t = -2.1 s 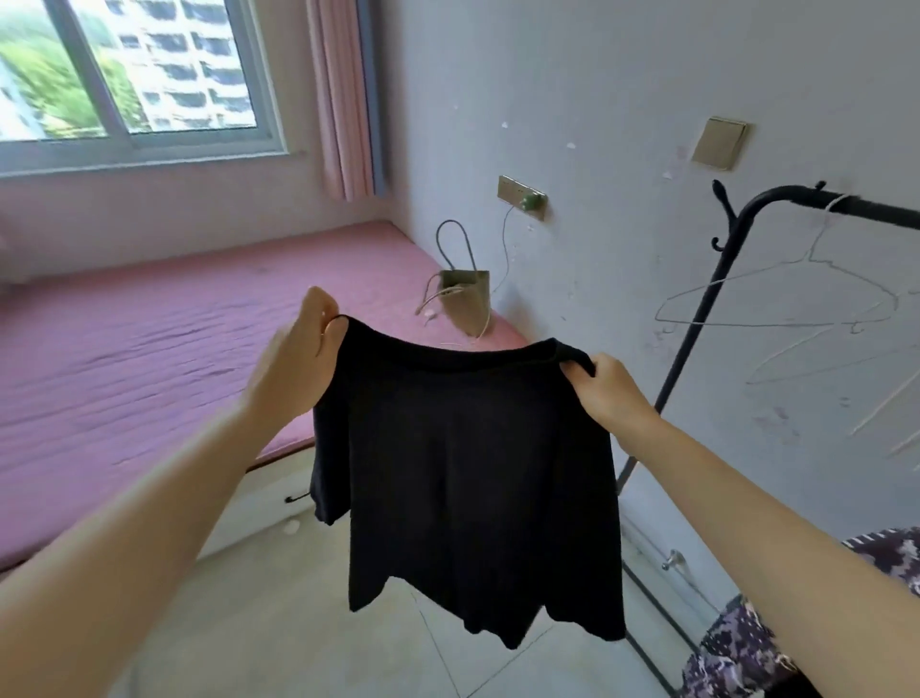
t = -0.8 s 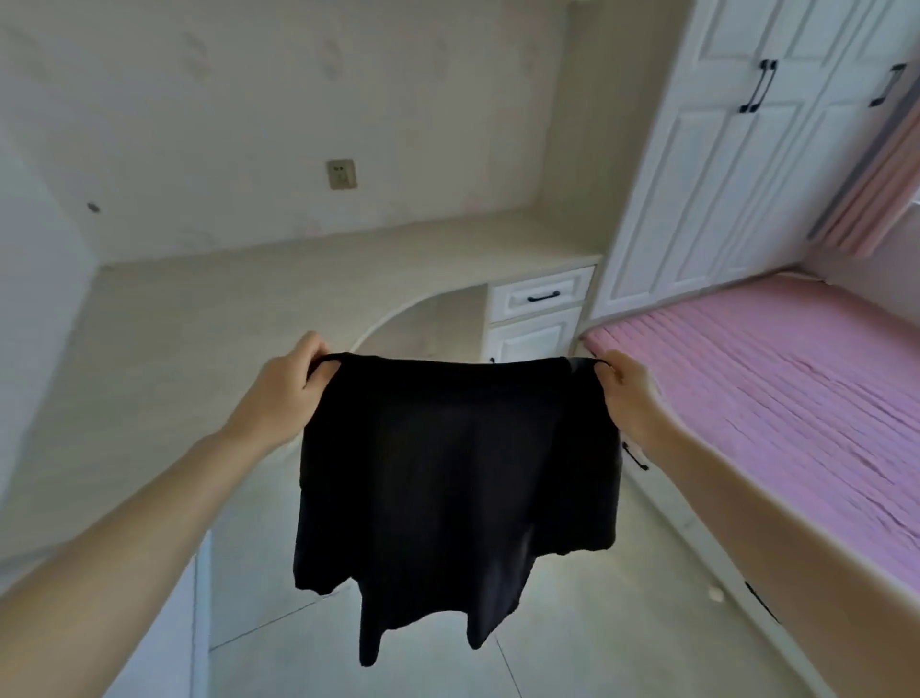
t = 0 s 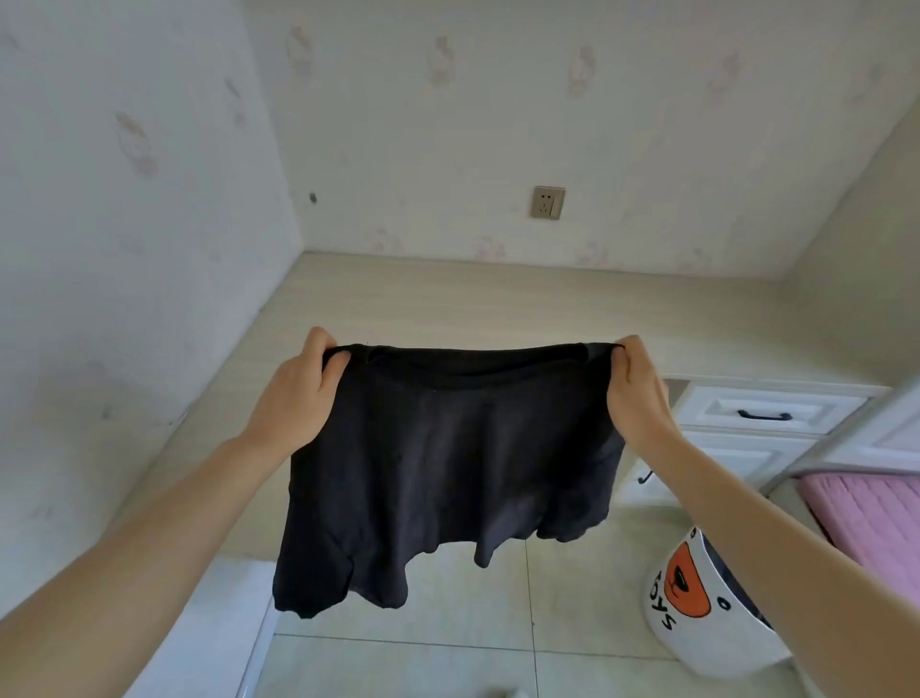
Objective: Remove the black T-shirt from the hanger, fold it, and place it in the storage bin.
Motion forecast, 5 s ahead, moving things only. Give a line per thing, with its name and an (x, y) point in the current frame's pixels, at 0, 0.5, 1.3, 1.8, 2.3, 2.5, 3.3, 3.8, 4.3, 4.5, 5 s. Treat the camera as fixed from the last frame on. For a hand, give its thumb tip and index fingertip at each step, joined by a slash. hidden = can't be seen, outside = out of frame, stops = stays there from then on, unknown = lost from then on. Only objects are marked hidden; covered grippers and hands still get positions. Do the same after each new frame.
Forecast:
black T-shirt: (446, 453) (467, 398) (413, 346) (393, 339) (393, 339) (388, 340) (399, 334) (398, 324) (370, 336) (364, 345) (377, 343)
left hand: (344, 351)/(334, 363) (344, 307)/(326, 321) (326, 294)/(315, 304) (307, 259)/(300, 256) (374, 303)/(368, 291) (412, 301)/(405, 296) (486, 323)/(476, 318) (457, 309)/(457, 305) (409, 327)/(408, 327) (412, 340)/(402, 337) (434, 353)/(413, 347)
right hand: (623, 349)/(609, 366) (558, 264)/(563, 277) (446, 259)/(455, 266) (435, 250)/(425, 247) (450, 270)/(441, 266) (464, 271)/(462, 274) (459, 261)/(467, 261) (453, 244)/(455, 242) (394, 243)/(393, 249) (384, 259)/(386, 266) (407, 318)/(391, 320)

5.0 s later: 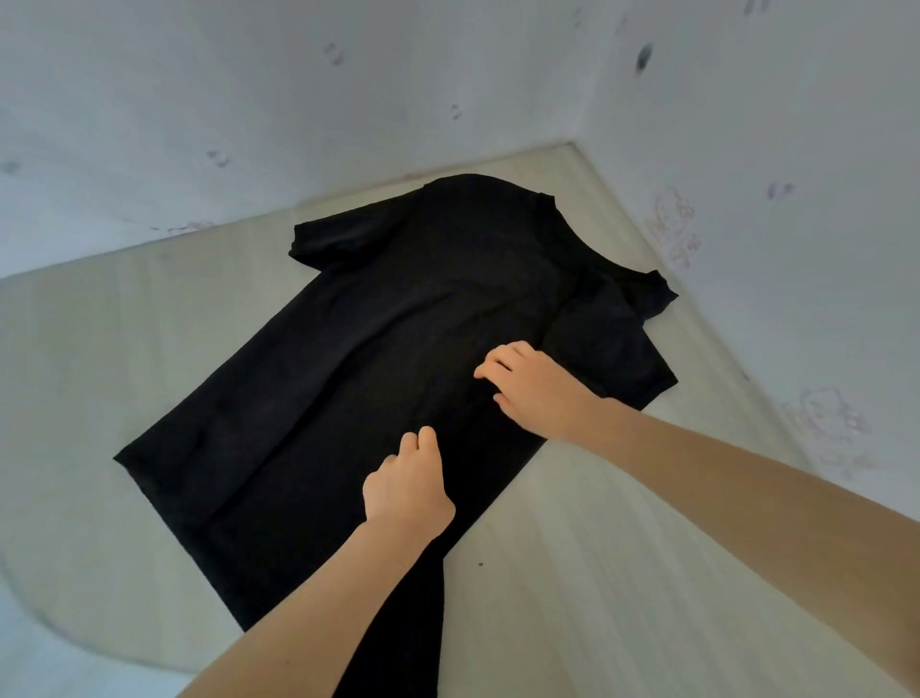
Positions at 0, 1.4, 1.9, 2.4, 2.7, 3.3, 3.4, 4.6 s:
black T-shirt: (400, 381) (404, 388) (398, 381) (404, 389) (406, 380) (407, 352) (402, 354) (411, 371)
left hand: (436, 492)/(430, 444) (236, 568)/(256, 551) (439, 448)/(448, 411) (571, 415)/(563, 393) (557, 402)/(558, 382) (375, 286)/(370, 266) (352, 288)/(351, 271) (363, 288)/(362, 289)
right hand: (497, 393)/(479, 367) (467, 371)/(459, 360) (607, 344)/(612, 327) (652, 358)/(655, 359) (659, 320)/(658, 320) (537, 207)/(537, 203) (531, 197)/(525, 201) (546, 208)/(533, 200)

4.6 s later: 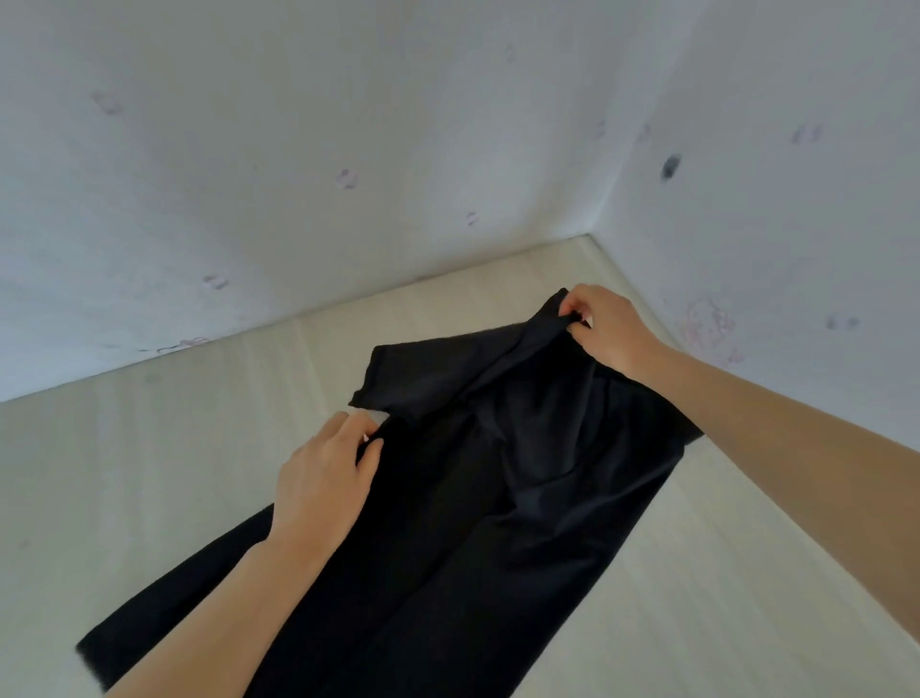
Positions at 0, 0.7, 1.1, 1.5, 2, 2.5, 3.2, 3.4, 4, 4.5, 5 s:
black T-shirt: (431, 525) (432, 573) (426, 570) (430, 579) (448, 575) (449, 563) (452, 567) (447, 570) (423, 610) (406, 661) outside
left hand: (377, 433)/(376, 432) (272, 586)/(280, 527) (185, 626)/(206, 596) outside/(304, 665) (445, 536)/(453, 513) (510, 479)/(477, 450) (465, 575)/(462, 522) (356, 594)/(370, 566) (238, 666)/(234, 634) outside outside
right hand: (576, 324)/(561, 317) (471, 482)/(436, 459) (450, 472)/(419, 447) (495, 526)/(469, 509) (535, 383)/(532, 367) (551, 393)/(561, 400) (631, 460)/(640, 441) (634, 569)/(634, 550) outside outside outside

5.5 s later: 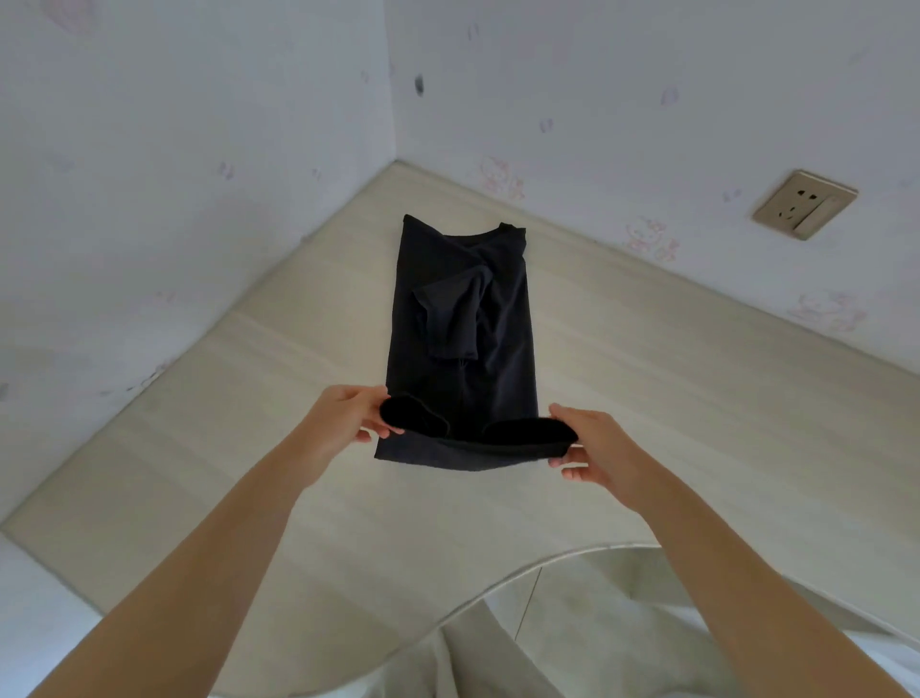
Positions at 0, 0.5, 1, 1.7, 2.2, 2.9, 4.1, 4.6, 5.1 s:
black T-shirt: (463, 353) (465, 328) (464, 329) (472, 358) (482, 407) (471, 367) (475, 408) (551, 535) outside
left hand: (385, 391)/(402, 409) (405, 387)/(391, 386) (384, 427)/(386, 423) (402, 427)/(401, 429) (471, 565)/(461, 498) (410, 394)/(398, 397) (414, 401)/(388, 407) (484, 488)/(488, 504) (749, 694)/(742, 672)
right hand: (548, 407)/(537, 427) (541, 375)/(541, 385) (534, 417)/(540, 426) (575, 427)/(568, 411) (571, 452)/(561, 440) (581, 327)/(573, 329) (536, 404)/(534, 407) (630, 561)/(621, 549) outside

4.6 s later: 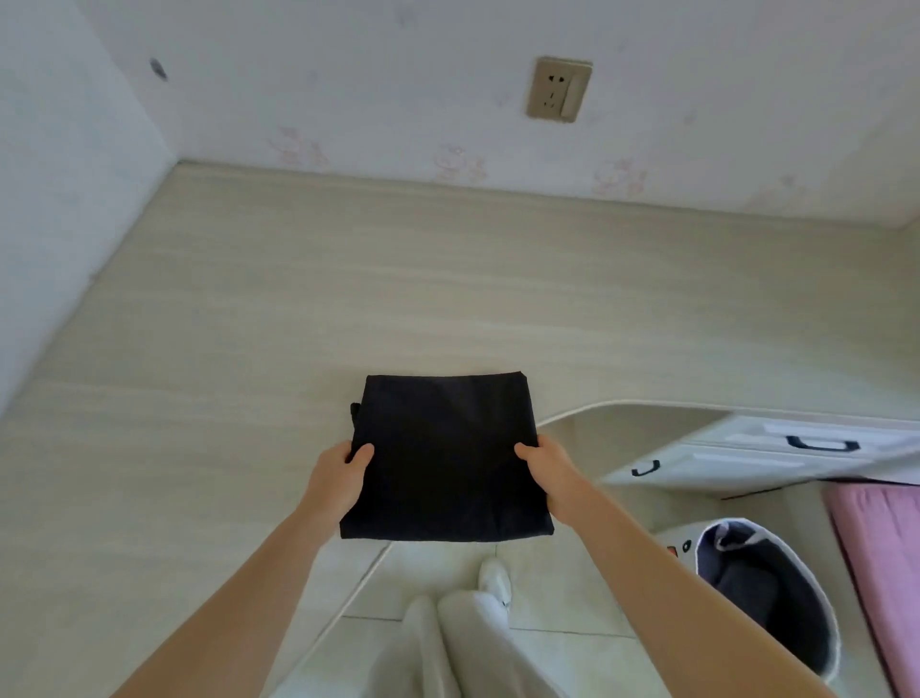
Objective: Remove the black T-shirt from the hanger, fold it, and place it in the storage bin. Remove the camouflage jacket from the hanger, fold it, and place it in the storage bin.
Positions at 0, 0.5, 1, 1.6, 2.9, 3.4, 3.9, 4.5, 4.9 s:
black T-shirt: (446, 458) (693, 549) (858, 648) (775, 597) (756, 610) (756, 610) (756, 610) hidden hidden
left hand: (366, 442)/(377, 455) (637, 508)/(630, 495) (800, 591)/(799, 583) (738, 575)/(730, 550) (774, 610)/(774, 598) outside outside unknown
right hand: (517, 449)/(510, 443) (784, 565)/(765, 548) outside (829, 618)/(823, 607) (840, 665)/(836, 654) outside outside unknown

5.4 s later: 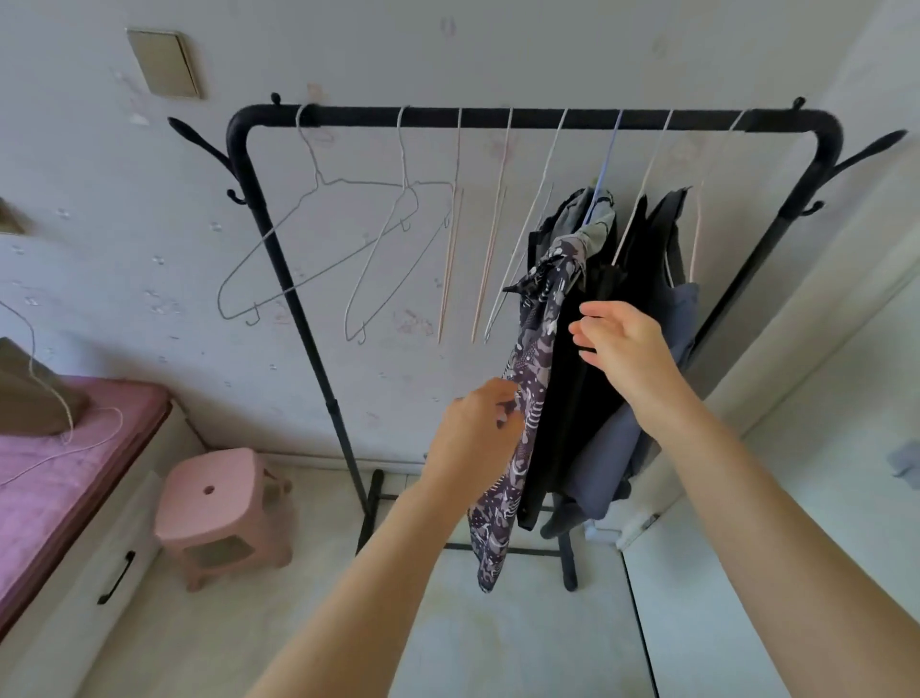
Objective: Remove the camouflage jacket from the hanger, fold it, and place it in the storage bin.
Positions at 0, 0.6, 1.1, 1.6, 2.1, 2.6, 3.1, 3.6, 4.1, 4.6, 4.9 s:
camouflage jacket: (532, 374) (518, 400) (512, 402) (521, 406) (560, 480) (652, 546) (634, 583) (567, 557) (549, 540) (457, 524) (405, 503)
blue hanger: (591, 213) (591, 210) (585, 214) (592, 208) (638, 295) (727, 414) (774, 490) (759, 494) (736, 484) (654, 363) (757, 342)
left hand: (513, 408)/(520, 385) (576, 277)/(553, 229) (554, 279)/(552, 236) (559, 277)/(563, 233) (634, 376)/(622, 338) (624, 396)/(607, 356) (623, 445)/(605, 402) (539, 451)/(569, 468) (496, 438)/(518, 438) (490, 399)/(507, 395) (476, 360)/(493, 350)
right hand: (583, 319)/(577, 305) (603, 196)/(594, 202) (594, 183)/(582, 190) (604, 170)/(593, 173) (649, 249)/(641, 248) (731, 348)/(727, 362) (782, 422)/(760, 447) (779, 468)/(783, 497) (798, 461)/(828, 498) (715, 363)/(718, 383) (796, 262)/(775, 290)

